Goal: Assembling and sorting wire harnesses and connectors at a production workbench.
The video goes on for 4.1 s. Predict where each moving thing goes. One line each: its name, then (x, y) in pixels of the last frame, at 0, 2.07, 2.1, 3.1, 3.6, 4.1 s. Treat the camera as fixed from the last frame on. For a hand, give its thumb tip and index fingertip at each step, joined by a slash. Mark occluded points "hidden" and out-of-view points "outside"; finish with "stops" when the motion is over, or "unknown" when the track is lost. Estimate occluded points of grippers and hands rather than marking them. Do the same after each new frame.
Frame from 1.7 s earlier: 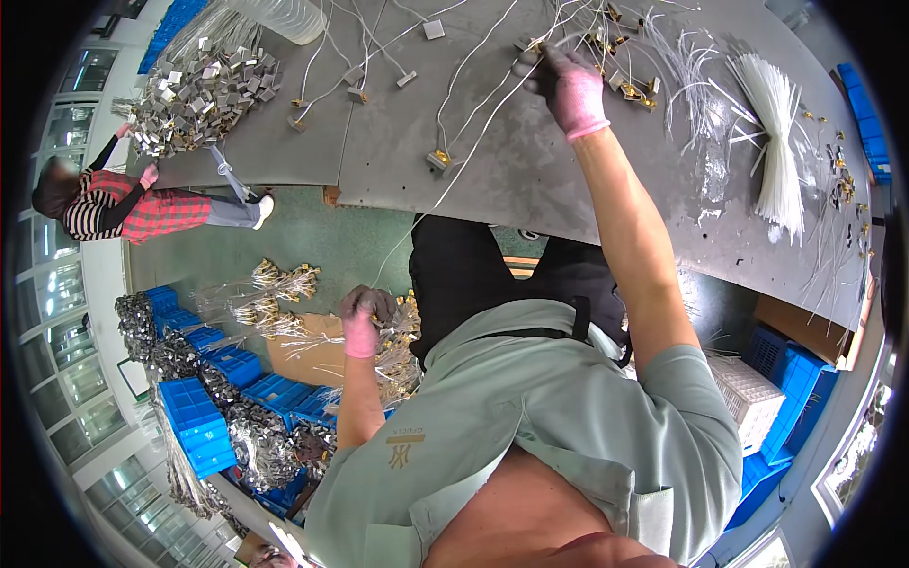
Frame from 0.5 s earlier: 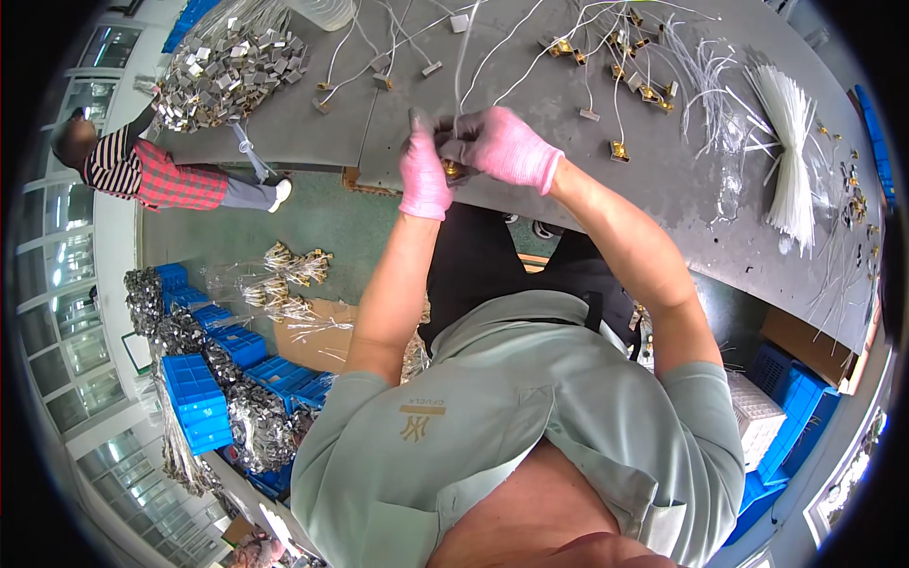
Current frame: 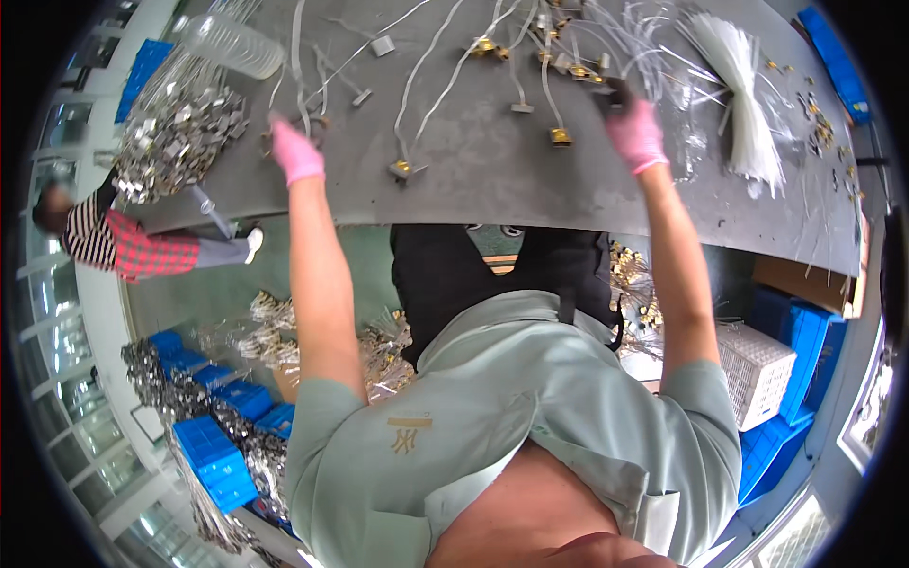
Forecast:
white wire with square metal connector: (454, 78) (431, 174) (421, 179) hidden hidden hidden
white wire with square metal connector: (422, 60) (422, 60) (422, 60) (404, 91) (315, 189) (427, 222)
left hand: (282, 111)/(296, 108) (391, 242)/(405, 255) (387, 233)/(405, 246) (408, 177)/(399, 176) (324, 276)/(325, 275) (406, 260)/(407, 264)
right hand: (592, 99)/(602, 82) (451, 150)/(454, 156) (438, 165)/(443, 171) (620, 99)/(621, 80) (636, 124)/(641, 95) (652, 118)/(650, 111)

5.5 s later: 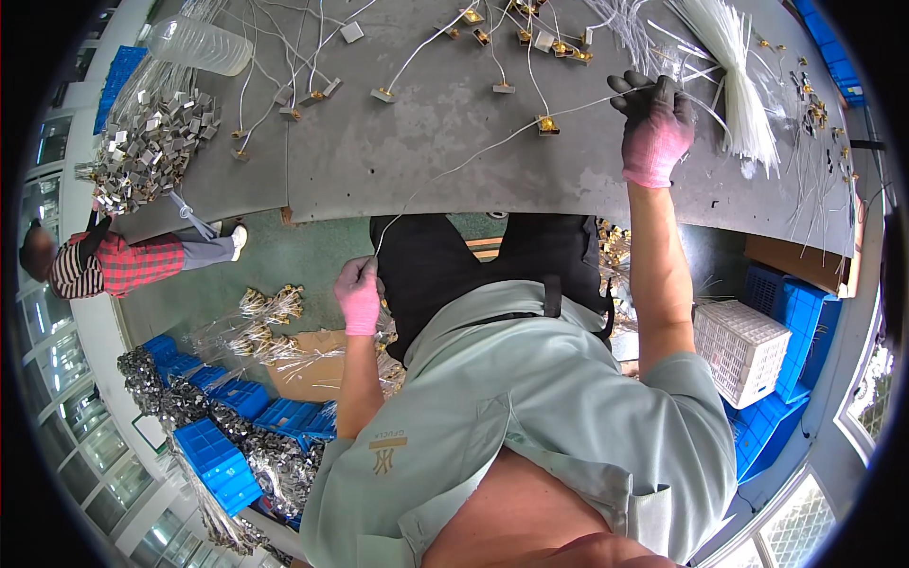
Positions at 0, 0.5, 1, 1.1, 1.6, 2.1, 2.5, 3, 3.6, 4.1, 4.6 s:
white wire with square metal connector: (476, 155) (457, 180) (419, 165) (418, 163) (408, 134) (404, 136) (390, 95) (391, 104) (339, 97) (405, 12) (311, 34)
thin white sleeve tube: (689, 97) (573, 27) (572, 126) (570, 147) (529, 14) (411, 45) (384, 28) (323, 21) (317, 62) outside hidden
left hand: (372, 260)/(375, 263) (396, 228)/(414, 220) (381, 217)/(365, 178) (380, 212)/(360, 174) (382, 203)/(360, 165) (383, 190)/(366, 157) (386, 171)/(372, 133) (294, 40)/(299, 16) outside (373, 69)/(374, 70) (503, 68)/(480, 62)
right hand: (661, 80)/(651, 76) (481, 130)/(481, 136) (459, 141)/(455, 141) (452, 147)/(448, 145) (423, 98)/(420, 106) (401, 104)/(400, 118) (415, 57)/(403, 58) (343, 63)/(361, 85) (365, 97)/(371, 96) (641, 57)/(655, 52) (659, 75)/(654, 77)

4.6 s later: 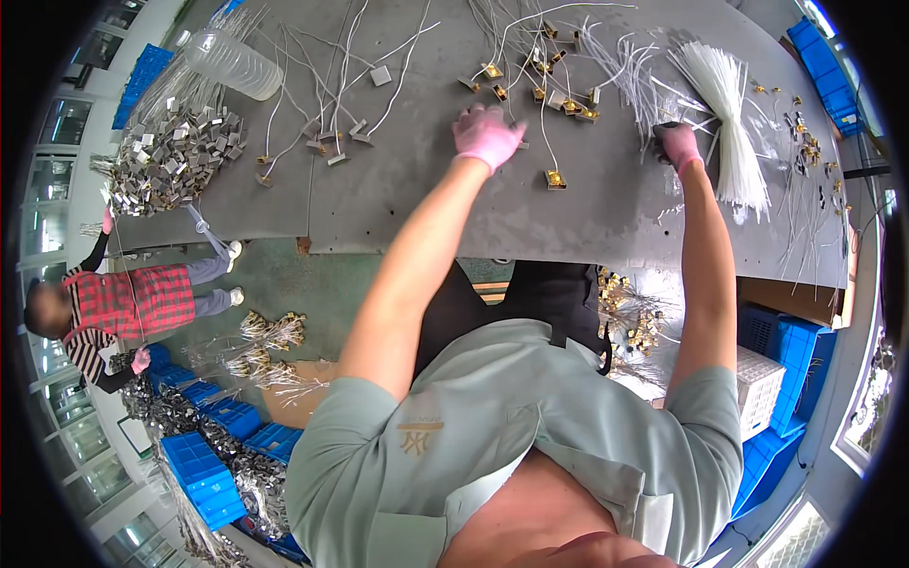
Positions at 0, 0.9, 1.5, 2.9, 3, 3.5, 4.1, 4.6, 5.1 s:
white wire with square metal connector: (508, 97) (439, 215) (430, 219) (446, 202) (434, 198) (328, 100) hidden hidden hidden
white wire with square metal connector: (543, 121) (543, 121) (543, 121) (543, 121) (543, 121) (543, 121) (511, 114) (459, 178) (403, 224)
thin white sleeve tube: (656, 106) (538, 58) (587, 58) (496, 83) (456, 110) (324, 83) hidden hidden hidden
thin white sleeve tube: hidden hidden hidden hidden hidden hidden (616, 72) (526, 97) (541, 47)
left hand: (520, 123)/(498, 114) (380, 342)/(387, 342) (365, 338)/(369, 324) (375, 279)/(390, 288) (377, 248)/(397, 256) (344, 133)/(322, 129) (523, 195)/(525, 177) (400, 298)/(408, 269) (351, 344)/(355, 338)
right hand: (662, 130)/(657, 132) (513, 101)/(506, 98) (544, 83)/(532, 85) (451, 170)/(454, 178) (431, 197)/(435, 206) (530, 85)/(545, 83) (597, 98)/(595, 102) (489, 144)/(478, 144) (513, 90)/(504, 88)

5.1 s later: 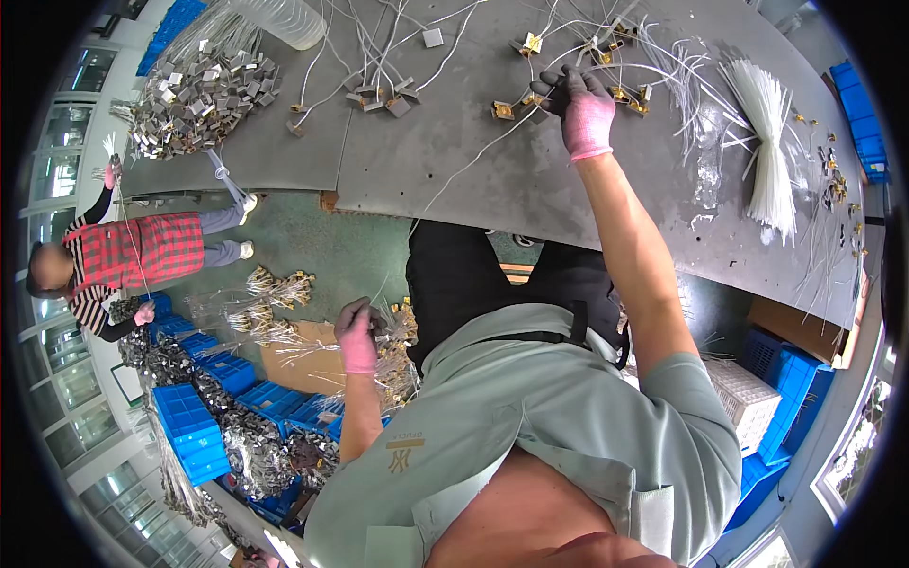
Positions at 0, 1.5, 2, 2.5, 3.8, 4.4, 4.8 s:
white wire with square metal connector: (443, 187) (431, 210) (429, 200) (418, 50) hidden hidden hidden
white wire with square metal connector: hidden (552, 67) (552, 67) (552, 67) (457, 116) (482, 163) (437, 134)
thin white sleeve tube: (604, 35) (565, 195) (490, 99) (419, 29) hidden hidden hidden
thin white sleeve tube: hidden hidden hidden hidden (617, 104) (624, 55) (642, 70)
left hand: (366, 307)/(371, 301) (424, 196)/(416, 170) (438, 193)/(423, 163) (405, 102)/(355, 84) (369, 227)/(370, 211) (394, 271)/(399, 255) (369, 273)/(373, 251)
right hand: (570, 71)/(561, 68) (469, 200)/(471, 193) (463, 174)/(464, 172) (518, 109)/(521, 93) (588, 117)/(575, 117) (623, 76)/(606, 71) (593, 92)/(596, 76)

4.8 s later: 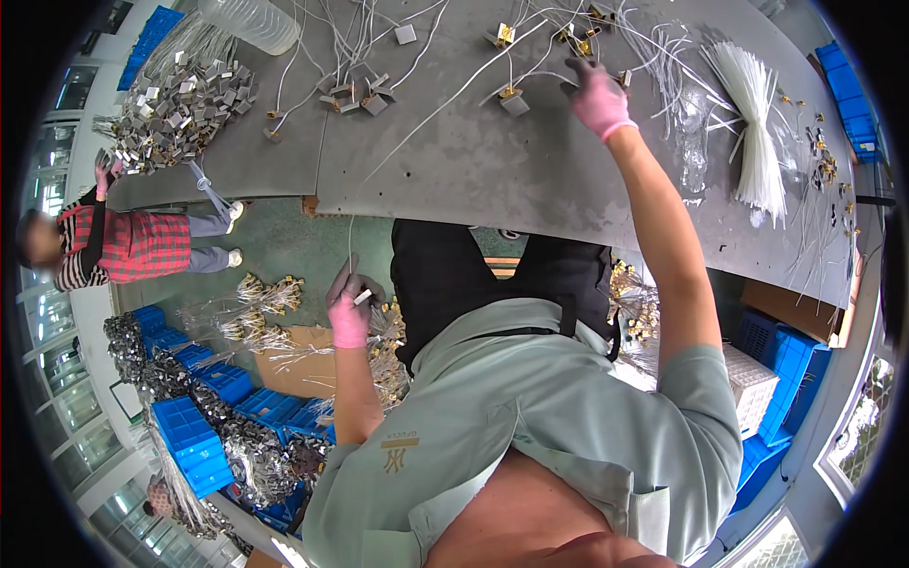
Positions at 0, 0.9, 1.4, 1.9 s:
white wire with square metal connector: (415, 131) (465, 162) (476, 154) (485, 150)
thin white sleeve tube: (623, 56) (658, 88) (659, 64) (666, 57)
left hand: (353, 275)/(356, 252) (378, 275)/(383, 255) (381, 273)/(385, 252) (386, 273)/(391, 253)
right hand: (573, 81)/(576, 65) (607, 93)/(597, 91) (638, 81)/(626, 80) (654, 85)/(643, 78)

